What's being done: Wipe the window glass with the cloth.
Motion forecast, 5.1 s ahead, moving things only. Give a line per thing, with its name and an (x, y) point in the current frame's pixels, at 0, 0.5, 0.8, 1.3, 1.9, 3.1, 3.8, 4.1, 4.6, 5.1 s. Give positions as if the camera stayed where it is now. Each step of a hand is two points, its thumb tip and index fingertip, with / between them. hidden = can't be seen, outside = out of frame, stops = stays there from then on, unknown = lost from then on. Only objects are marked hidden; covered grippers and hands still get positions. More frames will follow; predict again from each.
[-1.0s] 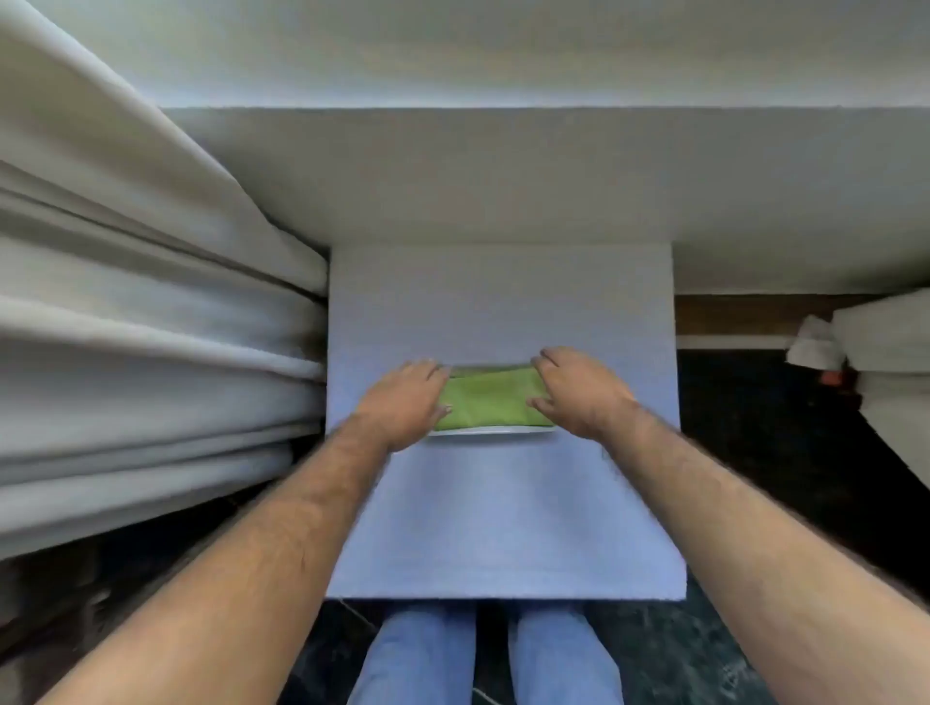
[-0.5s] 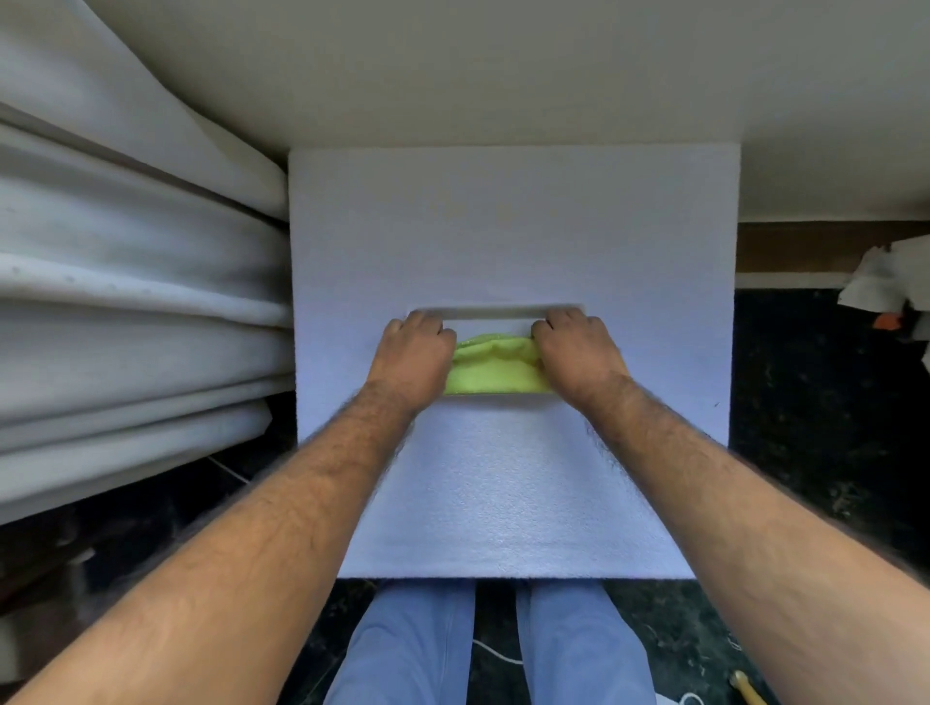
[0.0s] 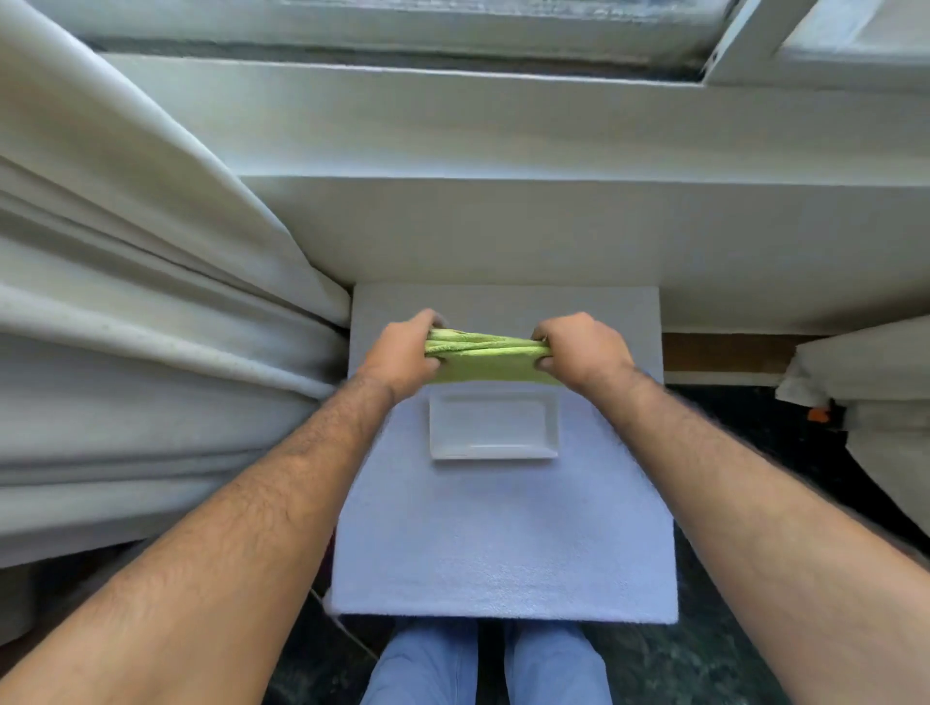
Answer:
folded green cloth: (488, 356) outside hidden hidden hidden hidden hidden hidden hidden hidden
left hand: (432, 361)/(440, 338) outside unknown
right hand: (544, 359)/(540, 347) outside unknown

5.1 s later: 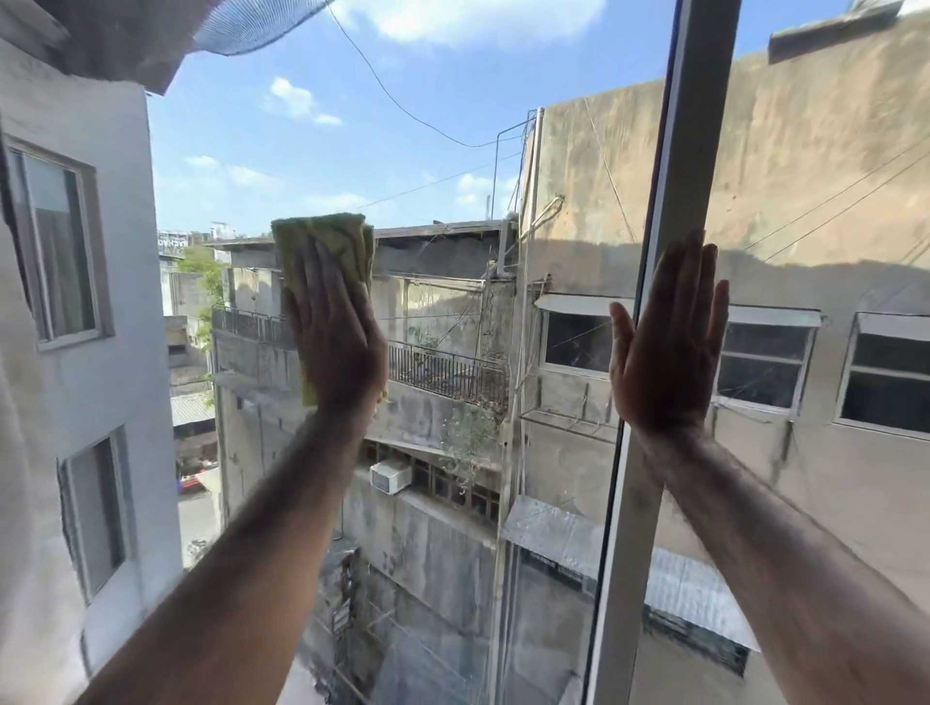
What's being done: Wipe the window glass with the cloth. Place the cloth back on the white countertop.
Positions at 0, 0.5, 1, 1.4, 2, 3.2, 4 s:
folded green cloth: (328, 298) (350, 370) (388, 397) (414, 212) (468, 309) (455, 278) outside
left hand: (350, 287)/(313, 246) (371, 373)/(355, 328) (411, 409)/(411, 365) (439, 206)/(406, 160) (441, 264)/(465, 235) (385, 251)/(361, 243) outside
right hand: (630, 296)/(693, 246) (633, 295)/(695, 244) (633, 296)/(695, 246) (635, 297)/(694, 244) (634, 295)/(693, 245) (509, 318)/(523, 313) outside

